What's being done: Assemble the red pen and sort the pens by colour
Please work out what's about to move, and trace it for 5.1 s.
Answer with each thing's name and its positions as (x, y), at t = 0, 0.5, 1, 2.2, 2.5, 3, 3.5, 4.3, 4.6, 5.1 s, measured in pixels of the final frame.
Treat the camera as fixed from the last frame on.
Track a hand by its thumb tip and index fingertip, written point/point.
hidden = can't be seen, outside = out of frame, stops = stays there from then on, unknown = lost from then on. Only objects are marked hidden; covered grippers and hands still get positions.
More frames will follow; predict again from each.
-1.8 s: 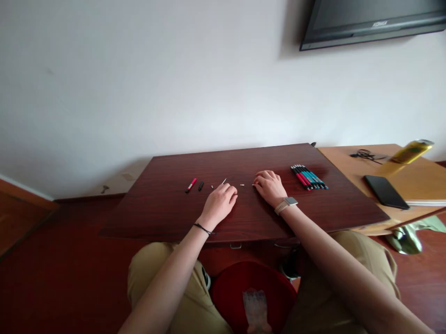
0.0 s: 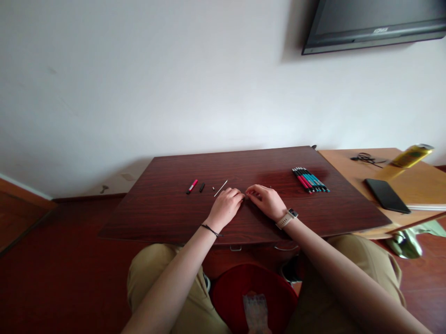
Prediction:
left hand: (241, 200)/(245, 200) (244, 201)/(241, 201) (242, 203)/(241, 203) (204, 187)/(206, 185) (202, 187)/(205, 185) (194, 184)/(194, 181) (218, 190)/(216, 190) (215, 189)/(216, 191) (211, 187)/(212, 182) (204, 186)/(210, 185)
right hand: (249, 195)/(248, 195) (246, 198)/(246, 198) (245, 202)/(244, 202) (245, 201)/(245, 201) (246, 200)/(245, 200) (246, 200)/(242, 197) (245, 200)/(241, 195) (245, 200)/(241, 195) (245, 200)/(241, 196) (250, 196)/(246, 186)

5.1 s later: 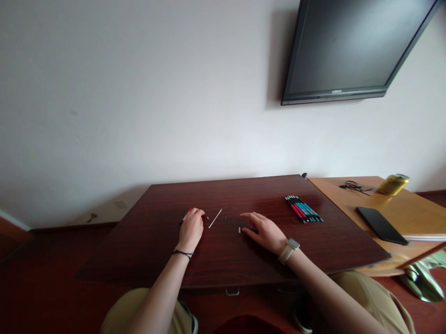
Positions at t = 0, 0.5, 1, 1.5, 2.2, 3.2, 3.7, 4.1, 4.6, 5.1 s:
black pen grip section: hidden (203, 217) (216, 217) (232, 227) hidden (229, 239) (232, 241) (234, 231) (236, 225) (234, 226)
left hand: (199, 217)/(205, 217) (203, 217)/(205, 215) (217, 220)/(218, 217) (235, 230)/(236, 228) (232, 226)/(233, 230) (228, 224)/(229, 226) (231, 226)/(232, 229) (230, 224)/(231, 237) (233, 226)/(235, 226) (234, 229)/(234, 221)
right hand: (245, 229)/(240, 218) (273, 220)/(265, 210) (256, 215)/(256, 216) (241, 229)/(240, 227) (240, 230)/(240, 227) (236, 242)/(234, 240) (236, 243)/(233, 241) (241, 233)/(239, 231) stops

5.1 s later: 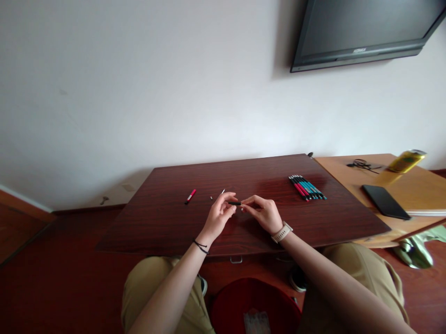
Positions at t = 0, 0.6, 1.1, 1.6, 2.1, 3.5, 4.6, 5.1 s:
red pen barrel: (191, 196) (191, 196) (191, 195) (192, 194) (200, 191) (235, 205) hidden (209, 201)
black pen grip section: (235, 203) (239, 205) (260, 192) (264, 193) (269, 193) stops
left hand: (236, 206)/(236, 199) (234, 206)/(235, 205) (206, 196)/(207, 189) (192, 198)/(190, 197) (197, 194)/(199, 194) (231, 208)/(234, 208) unknown
right hand: (242, 207)/(242, 206) (244, 207)/(245, 209) (266, 189)/(264, 189) (269, 192)/(267, 191) (265, 190)/(269, 182) (244, 205)/(241, 206) (246, 207)/(237, 200) (245, 208)/(236, 204)

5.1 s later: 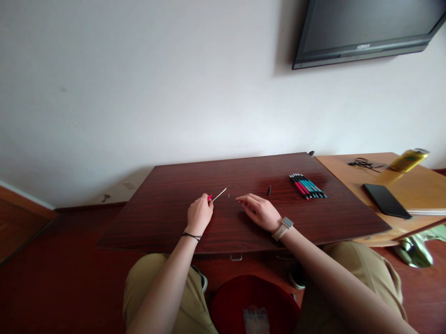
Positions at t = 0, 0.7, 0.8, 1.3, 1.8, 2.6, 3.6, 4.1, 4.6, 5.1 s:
red pen barrel: (209, 199) (214, 201) (217, 202) (228, 205) (230, 206) (234, 207) (225, 202) stops
thin white ink refill: (220, 195) (225, 192) (231, 193) (243, 198) (237, 200) (239, 203) (231, 194) (232, 196) (233, 196) (236, 199)
left hand: (211, 201)/(210, 202) (215, 202)/(214, 203) (220, 202)/(220, 203) (232, 205)/(232, 208) (233, 207)/(234, 206) (235, 209)/(240, 209) (231, 201)/(232, 204) (231, 203)/(230, 199) (229, 203)/(228, 203) (234, 206)/(234, 202)
right hand: (245, 206)/(236, 201) (246, 202)/(240, 195) (245, 201)/(242, 192) (252, 190)/(247, 193) (245, 197)/(241, 201) (241, 203)/(236, 207) (239, 205)/(234, 195) (241, 203)/(237, 196) (244, 199)/(241, 195) (249, 194)/(247, 190)

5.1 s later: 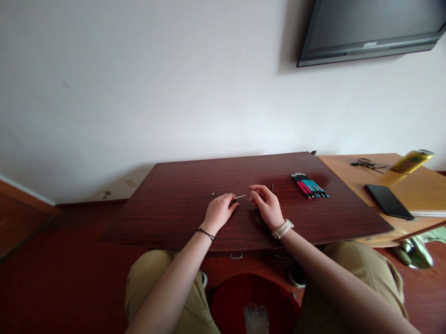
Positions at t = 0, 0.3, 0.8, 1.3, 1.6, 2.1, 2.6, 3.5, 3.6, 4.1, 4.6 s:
left hand: (237, 204)/(236, 200) (235, 201)/(236, 203) (238, 203)/(237, 205) stops
right hand: (252, 192)/(250, 188) (254, 191)/(252, 188) (248, 198)/(247, 195) (244, 203)/(241, 201) (243, 202)/(242, 203) (254, 190)/(254, 192) (253, 192)/(253, 192) (248, 197)/(247, 196) (244, 199)/(244, 198) (268, 183)/(273, 177) (265, 186)/(264, 188)

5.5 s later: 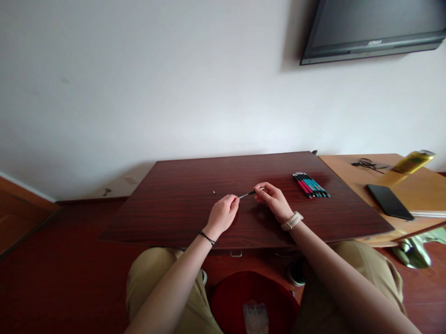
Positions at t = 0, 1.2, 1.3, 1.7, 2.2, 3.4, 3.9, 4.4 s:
left hand: (237, 200)/(240, 204) (241, 201)/(240, 196) (235, 195)/(236, 195) (231, 191)/(231, 196) (234, 194)/(232, 200) (233, 194)/(234, 192) stops
right hand: (256, 190)/(255, 190) (251, 194)/(253, 203) (253, 192)/(253, 198) (252, 194)/(251, 193) (251, 197)/(251, 196) (252, 194)/(251, 193) (253, 192)/(254, 198) (253, 191)/(254, 199)

